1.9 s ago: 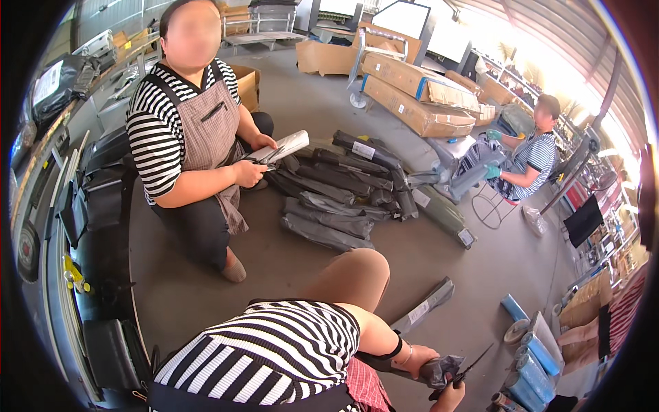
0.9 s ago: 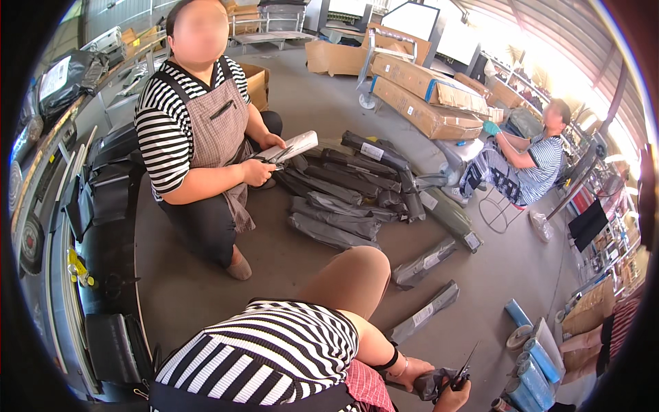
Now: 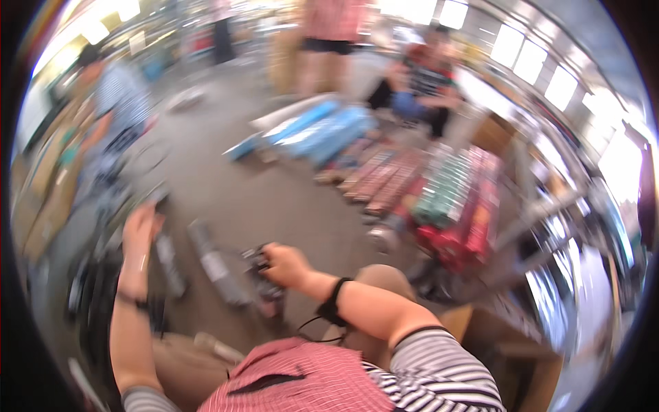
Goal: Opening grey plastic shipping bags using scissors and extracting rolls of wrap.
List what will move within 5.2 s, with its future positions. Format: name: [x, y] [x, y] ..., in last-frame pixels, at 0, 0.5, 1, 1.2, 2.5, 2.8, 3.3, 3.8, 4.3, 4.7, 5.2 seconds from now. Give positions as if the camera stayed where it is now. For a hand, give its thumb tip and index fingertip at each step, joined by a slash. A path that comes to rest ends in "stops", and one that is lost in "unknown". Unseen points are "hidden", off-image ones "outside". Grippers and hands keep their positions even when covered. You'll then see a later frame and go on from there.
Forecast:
black scissors: [257, 257] [256, 250] [264, 242] [262, 262] [282, 224] [279, 230] [283, 233] [284, 233] [278, 238] [276, 222] [264, 249]
grey plastic shipping bag with roll inside: [268, 290] [271, 291] [270, 286] [267, 289] [263, 261] [262, 266] [265, 268] [270, 270] [268, 273] [264, 258] [259, 270]
left hand: [152, 209]/[157, 208] [241, 274]/[244, 264] [254, 262]/[254, 261] [250, 259]/[250, 260] [248, 237]/[247, 243] [249, 243]/[249, 247] [211, 159]/[192, 132] [254, 241]/[248, 227] [259, 258]/[254, 257] [252, 224]/[251, 228] [248, 259]/[249, 263]
right hand: [264, 268]/[265, 254] [268, 263]/[272, 254] [267, 258]/[280, 249] [269, 280]/[282, 267] [289, 229]/[292, 229] [286, 236]/[289, 232] [287, 238]/[293, 237] [287, 244]/[294, 241] [280, 249]/[288, 244] [279, 233]/[285, 229] [268, 260]/[275, 255]

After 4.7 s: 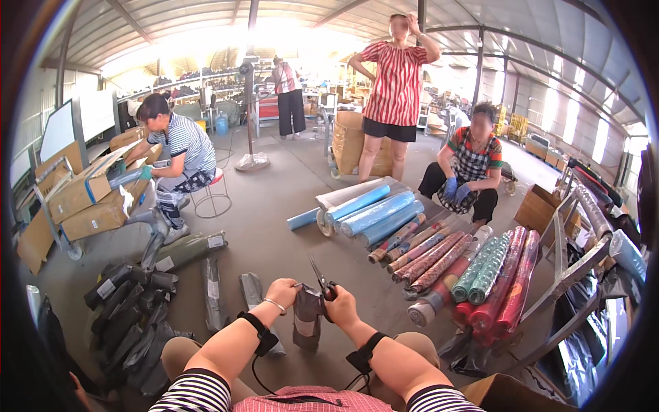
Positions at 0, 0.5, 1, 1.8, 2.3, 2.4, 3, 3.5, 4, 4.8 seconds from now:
black scissors: [323, 286] [309, 308] [315, 310] [334, 338] [332, 334] [333, 328] [338, 336] [336, 334] [334, 336] [342, 346]
grey plastic shipping bag with roll inside: [307, 315] [301, 324] [308, 329] [307, 338] [309, 342] [309, 341] [310, 344] [309, 344] [302, 338] [304, 334]
left hand: [301, 286]/[299, 289] [292, 314]/[292, 318] [301, 318]/[297, 328] [298, 329]/[297, 334] [301, 333]/[296, 333] [305, 335]/[299, 335] [314, 336]/[304, 353] [316, 344]/[313, 352] [314, 340]/[314, 343] [309, 340]/[312, 344]
right hand: [324, 296]/[330, 293] [310, 317]/[317, 314] [314, 326]/[320, 322] [323, 332]/[323, 343] [322, 334]/[315, 339] [325, 332]/[315, 336] [328, 336]/[319, 342] [321, 333]/[312, 340] [314, 333]/[306, 341] [333, 333]/[334, 339]

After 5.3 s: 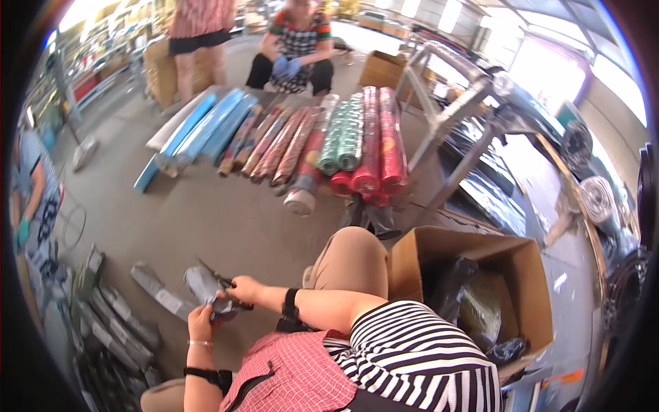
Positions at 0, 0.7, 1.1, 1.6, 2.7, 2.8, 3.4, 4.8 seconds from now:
black scissors: [224, 282] [230, 282] [228, 281] [239, 272] [233, 279] [230, 280] [264, 290] [277, 304]
left hand: [209, 304]/[216, 310] [213, 301]/[218, 307] [218, 302]/[225, 307] [228, 292]/[233, 295] [211, 299]/[218, 305] [209, 301]/[216, 308] [208, 295]/[211, 303] [209, 297]/[213, 303]
right hand: [217, 293]/[232, 297] [225, 293]/[240, 297] [225, 298]/[238, 292] [241, 286]/[241, 278] [226, 277]/[239, 291] [225, 280]/[241, 294] [264, 300]/[270, 302] [610, 220]/[601, 184]

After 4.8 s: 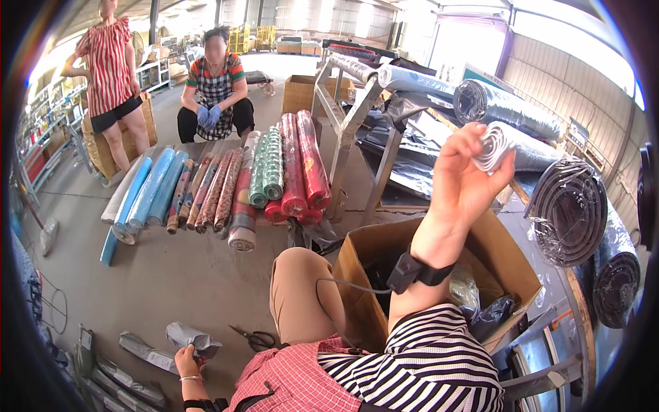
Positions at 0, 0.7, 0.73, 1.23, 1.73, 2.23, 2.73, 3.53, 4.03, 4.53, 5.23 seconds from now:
grey plastic shipping bag with roll inside: [193, 340] [185, 336] [185, 336] [195, 364] [193, 350] [192, 340] [195, 339] [188, 344] [182, 345] [176, 346] [176, 338]
white roll of wrap: hidden hidden hidden hidden hidden [63, 268] [516, 111] hidden hidden hidden hidden
left hand: [190, 344]/[194, 349] [199, 339]/[203, 340] [200, 336]/[206, 339] unknown
right hand: [516, 155]/[491, 126] [367, 123]/[312, 102] [311, 142]/[266, 127] unknown

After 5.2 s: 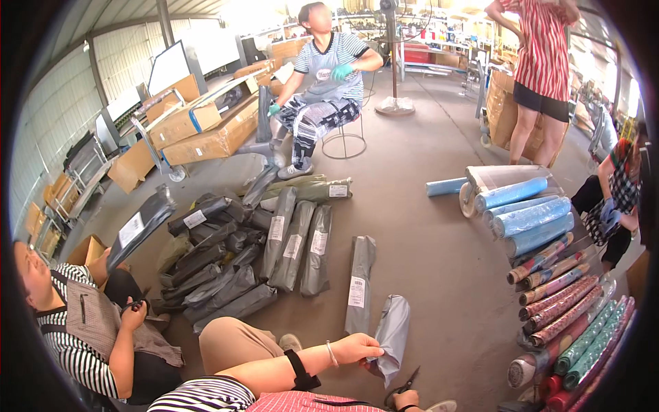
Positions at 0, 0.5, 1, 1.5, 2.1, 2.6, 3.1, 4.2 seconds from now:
black scissors: [405, 387] [420, 349] [434, 353] [393, 349] [396, 343] [391, 341] [365, 260] [388, 398]
grey plastic shipping bag with roll inside: [391, 336] [383, 340] [386, 339] [386, 339] [382, 340] [381, 339] [385, 342] [379, 346]
left hand: [384, 351]/[375, 360] [384, 347]/[378, 355] [387, 346]/[385, 351] [389, 349]/[384, 356] [388, 360]/[377, 358] [381, 356]/[377, 356] [374, 358]/[376, 354] [375, 361]/[369, 360]
right hand: [398, 390]/[402, 392] [409, 351]/[411, 349] [422, 354]/[431, 348] [390, 361]/[406, 350] [393, 352]/[406, 344] [388, 351]/[402, 344] [365, 259]/[379, 262] [405, 387]/outside

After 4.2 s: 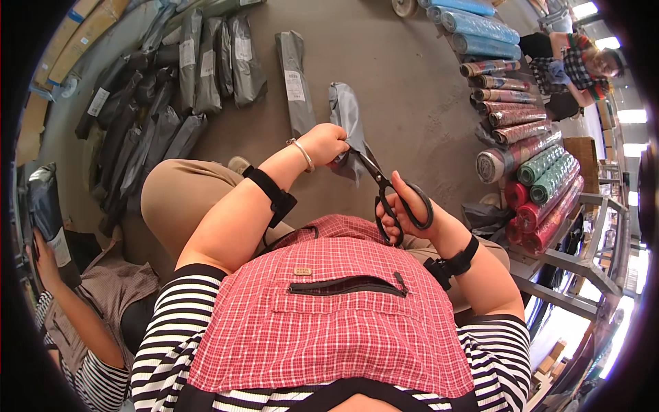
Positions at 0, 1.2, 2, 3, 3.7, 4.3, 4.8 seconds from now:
black scissors: [385, 185] [372, 142] [366, 187] stops
grey plastic shipping bag with roll inside: [347, 129] [335, 120] [339, 118] [352, 152] [353, 152] [352, 146] [354, 138]
left hand: [347, 148]/[340, 149] [319, 136]/[315, 139] [329, 136]/[326, 140] [352, 127]/[352, 129] [355, 163]/[366, 132] [360, 140]/[362, 116] [363, 137]/[369, 105]
right hand: [396, 170]/[383, 215] [367, 135]/[370, 159] [344, 141]/[347, 132] [371, 140]/[371, 135] [371, 138]/[371, 133] [375, 141]/[386, 129] [373, 141]/[388, 123]

